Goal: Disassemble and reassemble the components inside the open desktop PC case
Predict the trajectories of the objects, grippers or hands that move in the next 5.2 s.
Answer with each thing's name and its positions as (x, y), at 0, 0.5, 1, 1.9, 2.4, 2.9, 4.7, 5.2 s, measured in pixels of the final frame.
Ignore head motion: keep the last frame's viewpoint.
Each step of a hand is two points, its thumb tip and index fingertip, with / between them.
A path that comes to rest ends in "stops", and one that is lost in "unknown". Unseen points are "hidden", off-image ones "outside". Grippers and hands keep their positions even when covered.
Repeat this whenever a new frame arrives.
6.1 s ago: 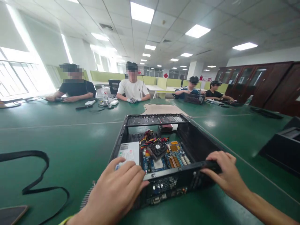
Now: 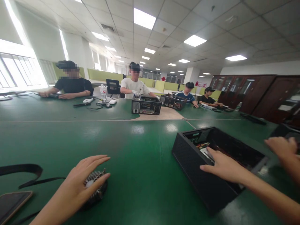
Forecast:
black PC case with teal fan: (218, 164) (161, 187) (161, 187) (161, 187) (158, 168) (137, 100) stops
green RAM stick: hidden hidden hidden (174, 154) (160, 153) (143, 151) hidden (152, 184)
left hand: (107, 174)/(110, 159) (161, 155)/(160, 157) (158, 162)/(157, 160) (166, 164)/(164, 161) (120, 174)/(115, 186) (126, 181)/(130, 159) unknown
right hand: (204, 165)/(207, 151) (165, 153)/(165, 153) (172, 169)/(166, 166) (172, 170)/(168, 167) unknown

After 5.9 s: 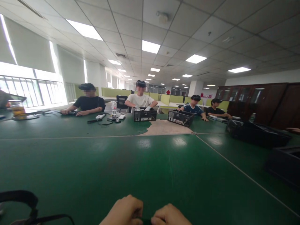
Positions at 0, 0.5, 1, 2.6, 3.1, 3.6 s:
black PC case with red graphics card: (285, 166) (285, 166) (285, 166) (285, 166) (253, 184) (195, 196)
green RAM stick: (147, 222) (152, 210) (157, 196) hidden (233, 156) (187, 149)
left hand: (135, 224)/(138, 224) (137, 217)/(137, 217) (148, 199)/(144, 206) (146, 195)/(145, 198) (144, 192)/(145, 192) (179, 197)/(184, 189)
right hand: (153, 224)/outside (161, 201)/(162, 210) (164, 186)/(163, 186) unknown

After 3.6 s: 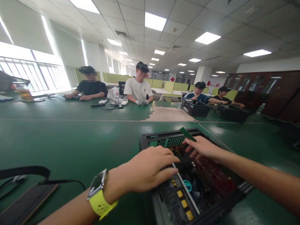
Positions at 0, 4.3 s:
black PC case with blue motherboard: (291, 134) (272, 179)
black PC case with red graphics card: (192, 175) (142, 100)
green RAM stick: (188, 134) (258, 151)
left hand: (176, 175)/(182, 169) (235, 154)/(230, 155)
right hand: (185, 142)/(182, 148) (255, 166)/(247, 164)

